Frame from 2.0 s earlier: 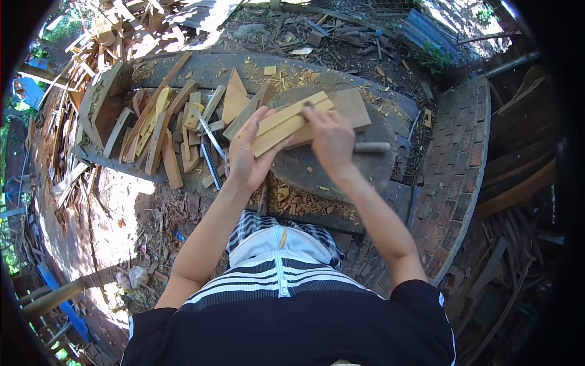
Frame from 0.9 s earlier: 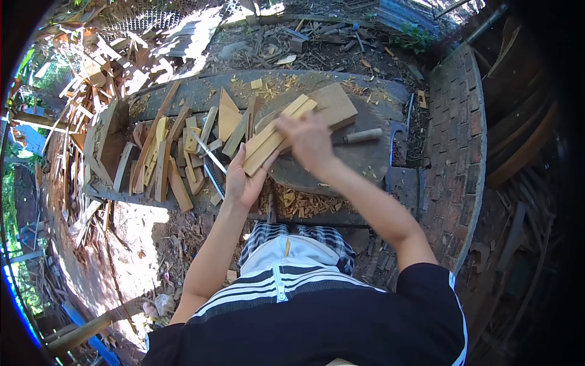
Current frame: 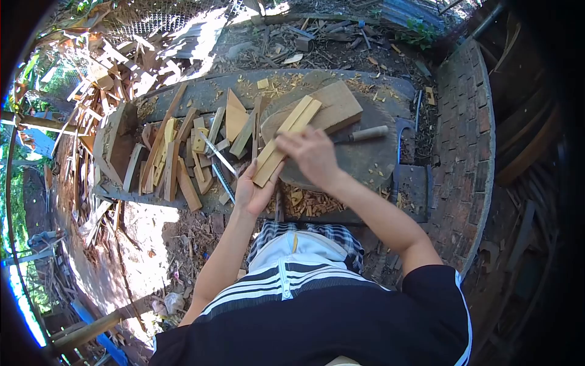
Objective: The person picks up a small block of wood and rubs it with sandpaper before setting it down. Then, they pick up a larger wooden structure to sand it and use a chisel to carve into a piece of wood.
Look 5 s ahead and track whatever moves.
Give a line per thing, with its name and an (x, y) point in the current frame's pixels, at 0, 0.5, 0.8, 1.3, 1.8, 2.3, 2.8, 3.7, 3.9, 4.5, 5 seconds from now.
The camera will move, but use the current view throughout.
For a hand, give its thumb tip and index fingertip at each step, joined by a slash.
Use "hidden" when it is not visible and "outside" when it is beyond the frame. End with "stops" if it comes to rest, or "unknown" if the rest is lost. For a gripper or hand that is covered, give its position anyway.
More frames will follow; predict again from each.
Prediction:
grooved light wooden slat: (285, 139) (283, 128) (280, 125) (287, 145) (284, 139) (284, 136) (285, 136) (283, 142) (288, 140) (285, 137) (281, 137)
dark folded sandpaper: (280, 138) (278, 121) (287, 110) (309, 111) (297, 115) (317, 90) (269, 138) (324, 111) (330, 106) (263, 144) (263, 150)
left hand: (248, 159)/(265, 151) (267, 158)/(269, 134) (263, 153)/(266, 130) (272, 195)/(259, 153) (247, 163)/(262, 157) (261, 165)/(264, 154) (267, 166)/(268, 151) (265, 167)/(232, 145) (268, 161)/(265, 143) (242, 144)/(258, 137) (268, 166)/(269, 149)
right hand: (293, 148)/(281, 140) (302, 127)/(286, 113) (305, 111)/(297, 103) (323, 120)/(308, 112) (310, 122)/(298, 112) (326, 97)/(315, 86) (292, 143)/(272, 131) (338, 121)/(327, 110) (348, 113)/(333, 105) (284, 154)/(273, 145) (283, 151)/(267, 142)

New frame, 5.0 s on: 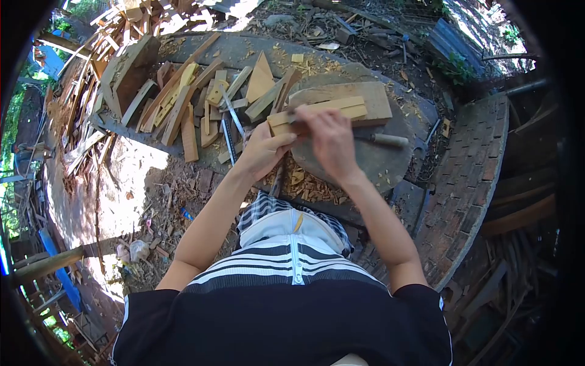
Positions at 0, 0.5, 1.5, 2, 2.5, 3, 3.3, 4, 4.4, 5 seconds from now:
grooved light wooden slat: (316, 113) (314, 116) (325, 115) (322, 111) (317, 121) (321, 120) (315, 121) (322, 133) (308, 104) (314, 129)
dark folded sandpaper: (295, 119) (354, 91) (326, 108) (291, 115) (326, 111) (322, 102) (350, 84) (362, 98) (356, 135) (371, 136)
left hand: (294, 137)/(298, 120) (296, 132)/(297, 116) (307, 132)/(309, 124) (280, 118)/(295, 109) (277, 125)/(292, 118) (293, 127)/(306, 132) (291, 137)/(307, 134) (292, 131)/(298, 131) (300, 107)/(317, 110) (309, 146)/(308, 142)
right hand: (315, 127)/(303, 112) (357, 101)/(351, 91) (338, 120)/(331, 107) (305, 126)/(298, 112) (332, 121)/(332, 106) (325, 116)/(321, 99) (342, 102)/(340, 88) (366, 98)/(362, 95) (346, 133)/(349, 129) (367, 139)/(371, 136)

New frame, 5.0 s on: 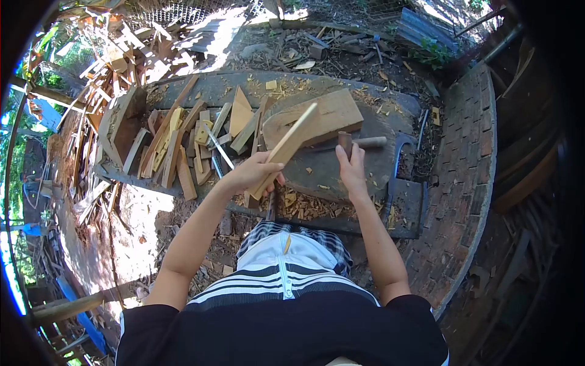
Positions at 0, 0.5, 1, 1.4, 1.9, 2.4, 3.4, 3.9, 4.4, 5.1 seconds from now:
grooved light wooden slat: (284, 150) (274, 151) (276, 152) (277, 152) (278, 152) (284, 148) (281, 149) (286, 140) (292, 136) (293, 148)
dark folded sandpaper: (345, 144) (275, 136) (291, 131) (300, 120) (315, 103) (306, 111) (271, 143) (328, 98) (280, 133) (308, 121)
left hand: (281, 167)/(283, 163) (261, 166)/(269, 154) (260, 170)/(268, 158) (260, 170)/(268, 160) (260, 162)/(273, 157) (269, 172)/(267, 173) (264, 171)/(271, 164) (264, 168)/(270, 158) (257, 167)/(266, 144) (275, 169)/(278, 158)
right hand: (340, 147)/(345, 144) (289, 137)/(284, 129) (304, 135)/(293, 130) (314, 123)/(305, 119) (322, 108)/(317, 99) (312, 121)/(307, 109) (284, 148)/(276, 139) (329, 104)/(328, 99) (292, 145)/(285, 131) (315, 130)/(312, 119)

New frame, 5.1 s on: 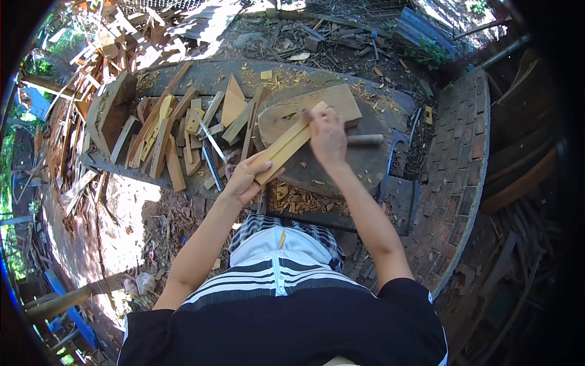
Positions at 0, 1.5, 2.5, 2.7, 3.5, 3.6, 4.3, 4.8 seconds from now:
grooved light wooden slat: (291, 142) (280, 132) (281, 137) (284, 137) (298, 111) (295, 98) (292, 134) (299, 113)
dark folded sandpaper: (307, 115) (294, 131) (293, 119) (295, 120) (365, 125) (365, 124) (319, 98) (286, 110)
left hand: (271, 163)/(274, 151) (242, 131)/(257, 131) (246, 137)/(262, 137) (259, 145)/(266, 138) (275, 133)/(290, 117) (269, 122)/(282, 104) (272, 148)/(279, 140) (269, 145)/(276, 128)
right hand: (314, 125)/(311, 113) (304, 134)/(294, 129) (302, 127)/(298, 119) (301, 127)/(302, 122) (366, 127)/(367, 118) (365, 128)/(366, 119) (324, 102)/(322, 98) (302, 118)/(300, 110)

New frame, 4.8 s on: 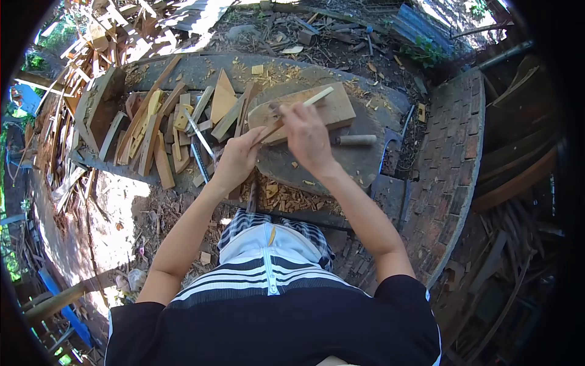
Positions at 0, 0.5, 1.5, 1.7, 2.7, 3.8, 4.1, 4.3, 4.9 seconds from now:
grooved light wooden slat: (291, 113) (287, 118) (283, 120) (289, 120) (278, 141) (268, 135) (268, 131) (265, 135) (271, 127)
dark folded sandpaper: (277, 110) (322, 90) (341, 85) (325, 91) (318, 107) (316, 104) (238, 144) (299, 109) (244, 133)
left hand: (258, 147)/(266, 129) (260, 146)/(265, 129) (263, 151)/(270, 131) (257, 149)/(268, 127) (250, 149)/(264, 147) (221, 140)/(248, 138) (221, 134)/(246, 126) (210, 134)/(245, 128) (221, 132)/(247, 125)
right hand: (294, 119)/(292, 110) (325, 99)/(323, 91) (339, 89)/(338, 84) (327, 99)/(326, 90) (324, 116)/(323, 111) (320, 110)/(318, 104) (255, 156)/(246, 143) (304, 116)/(300, 106) (258, 148)/(252, 132)

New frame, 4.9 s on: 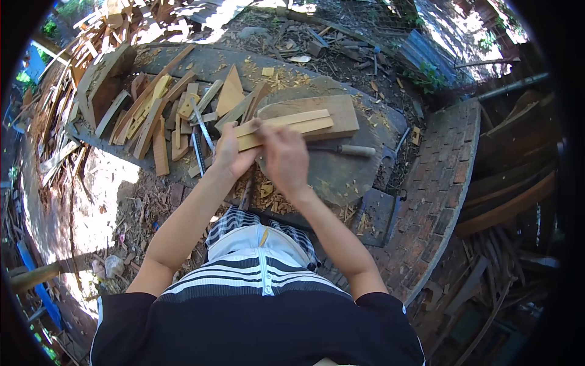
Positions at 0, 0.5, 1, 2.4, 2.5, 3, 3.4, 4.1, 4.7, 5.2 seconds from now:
grooved light wooden slat: (282, 126) (284, 131) (291, 122) (288, 124) (284, 128) (285, 115) (298, 134) (288, 129) (291, 122) (297, 126)
dark folded sandpaper: (258, 126) (269, 129) (326, 97) (328, 104) (328, 104) (356, 94) (357, 113) (322, 97) (338, 91) (356, 115)
left hand: (232, 123)/(258, 120) (232, 132)/(253, 130) (276, 134)/(280, 119) (253, 122)/(263, 120) (261, 137)/(259, 126) (266, 134)/(274, 151) (276, 151)/(278, 167) (255, 120)/(271, 143) (254, 144)/(255, 121) (269, 152)/(268, 129)
right hand: (270, 142)/(266, 127) (280, 141)/(275, 128) (327, 103)/(326, 97) (334, 109)/(333, 107) (331, 110)/(333, 108) (358, 99)/(358, 95) (361, 111)/(361, 107) (313, 110)/(313, 106) (340, 98)/(340, 89) (352, 113)/(355, 107)

